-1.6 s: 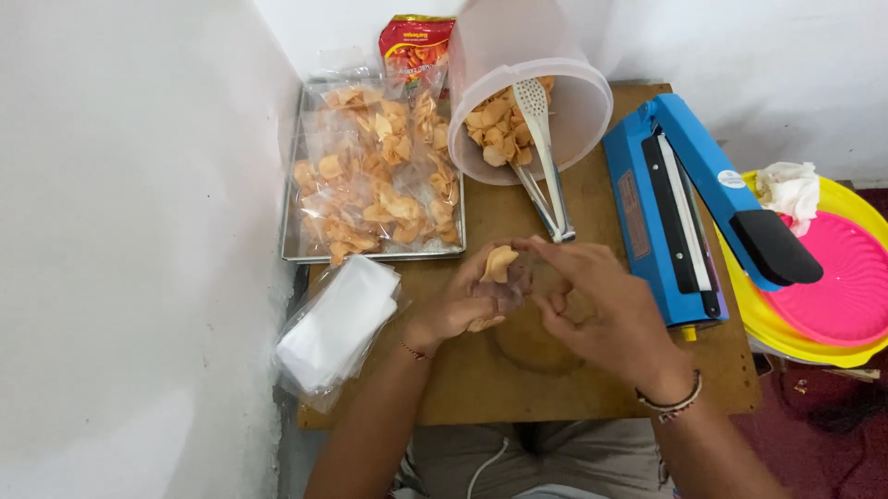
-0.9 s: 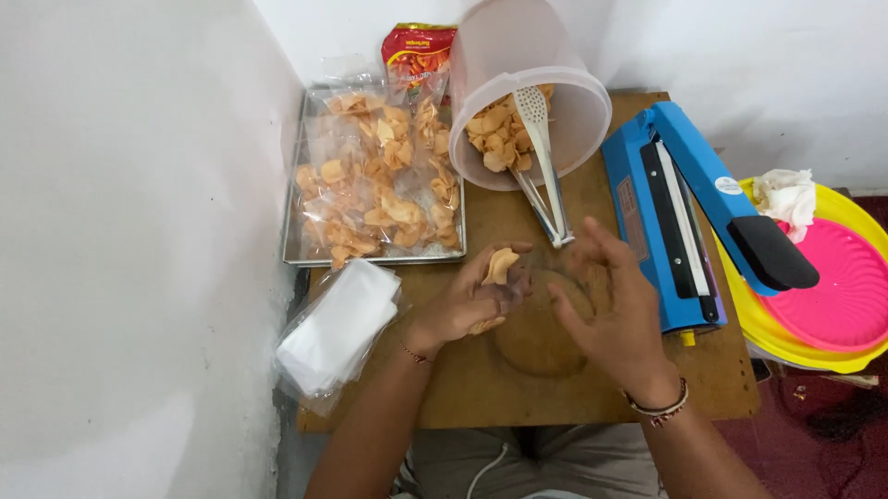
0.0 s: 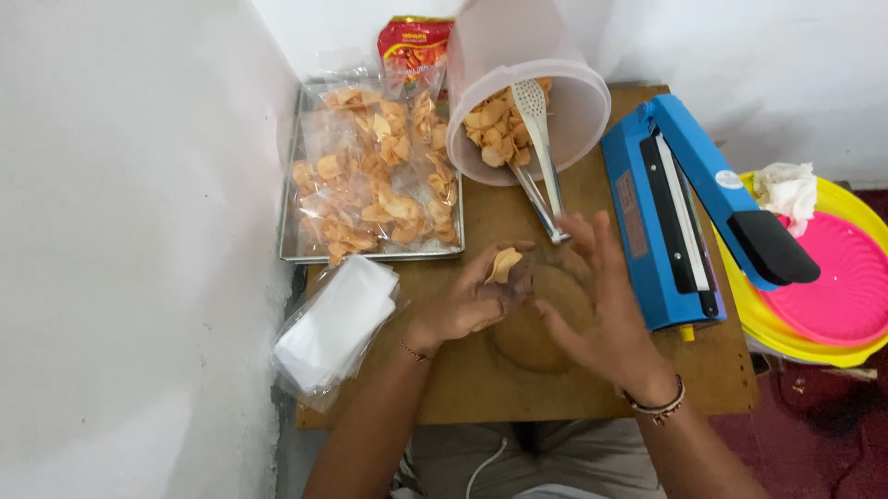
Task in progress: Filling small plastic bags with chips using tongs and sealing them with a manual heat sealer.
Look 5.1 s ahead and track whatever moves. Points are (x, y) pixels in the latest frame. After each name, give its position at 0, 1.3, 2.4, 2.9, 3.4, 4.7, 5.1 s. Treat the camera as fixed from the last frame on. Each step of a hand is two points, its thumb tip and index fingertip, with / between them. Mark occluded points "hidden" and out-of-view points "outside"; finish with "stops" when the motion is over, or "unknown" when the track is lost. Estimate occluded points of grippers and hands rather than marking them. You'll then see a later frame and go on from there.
left hand: (505, 310)/(535, 244) (509, 318)/(536, 253) (509, 323)/(542, 257) (510, 320)/(538, 258) (517, 306)/(532, 253) (519, 324)/(545, 271) (518, 327)/(545, 272)
right hand: (540, 301)/(604, 203) (544, 307)/(573, 211) (533, 316)/(592, 218) (554, 302)/(570, 226) (552, 294)/(548, 260) (534, 311)/(541, 299) (542, 307)/(546, 286)

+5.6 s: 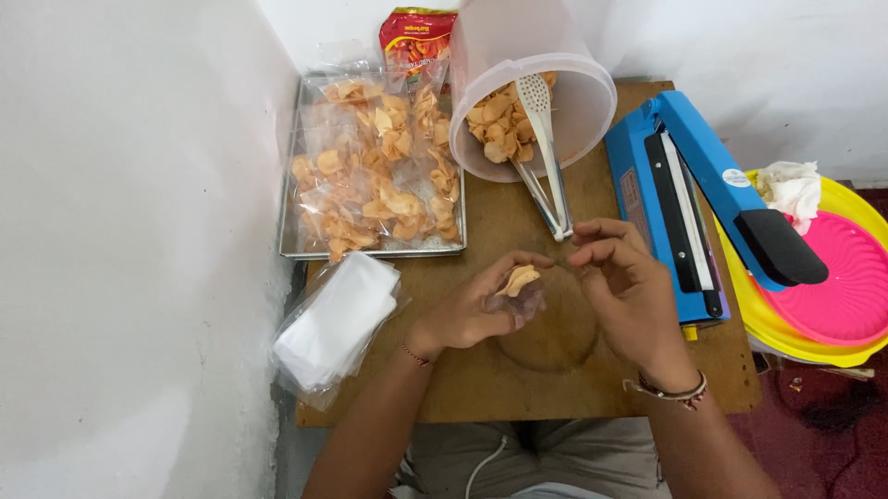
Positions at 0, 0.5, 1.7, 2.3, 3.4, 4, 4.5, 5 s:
small clear plastic bag with chips: (518, 292) (473, 272) (484, 268) (491, 281) (446, 229) (444, 226) (447, 219) (438, 218)
metal tongs: (542, 164) (542, 164) (542, 164) (542, 164) (538, 161) (554, 154) (553, 150) (557, 226)
left hand: (524, 320)/(550, 267) (483, 293)/(499, 223) (473, 234)/(475, 212) (509, 259)/(504, 236) (461, 225)/(453, 209) (478, 247)/(449, 222) (464, 236)/(459, 225) (449, 229)/(445, 221)
right hand: (584, 267)/(571, 264) (582, 262)/(579, 235) (497, 302)/(515, 230) (504, 291)/(499, 280) (530, 217)/(572, 180) (569, 196)/(573, 168) (566, 204)/(566, 168) (589, 286)/(602, 252)

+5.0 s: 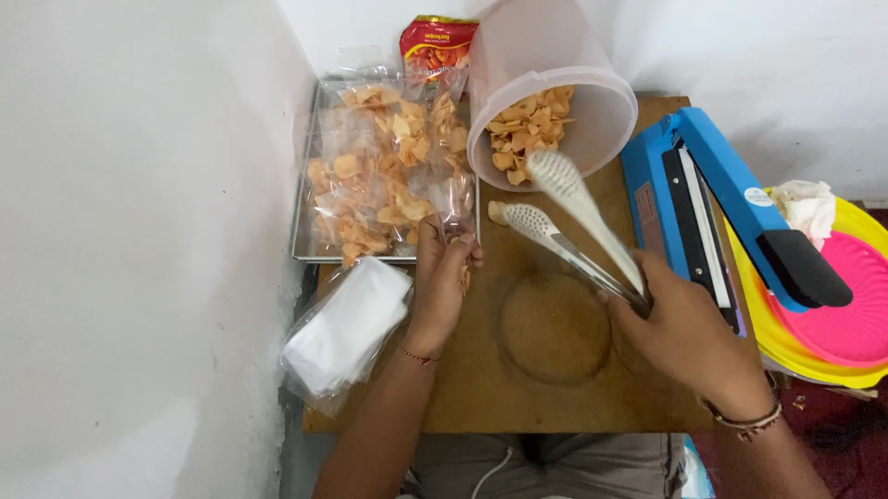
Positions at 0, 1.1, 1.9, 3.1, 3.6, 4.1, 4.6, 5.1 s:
small clear plastic bag with chips: (455, 226) (453, 226) (451, 222) (526, 264) (524, 266) (462, 240) stops
metal tongs: (579, 238) (555, 239) (565, 253) (693, 318) (698, 307) (635, 250) (598, 187) (580, 178)
single pale round chip: (497, 212) (497, 212) (496, 216) (616, 280) (546, 279) hidden hidden hidden
left hand: (466, 237)/(463, 230) (467, 237)/(454, 227) (468, 240)/(453, 227) (520, 262)/(517, 231) (521, 282)/(520, 242) (496, 248)/(482, 214) (501, 256)/(488, 216) (500, 257)/(489, 214)
right hand: (607, 300)/(619, 265) (582, 256)/(585, 291) (597, 276)/(600, 295) (737, 359)/(746, 357) (743, 355)/(741, 338) (659, 303)/(694, 259) (615, 223)/(637, 191) (605, 209)/(617, 186)

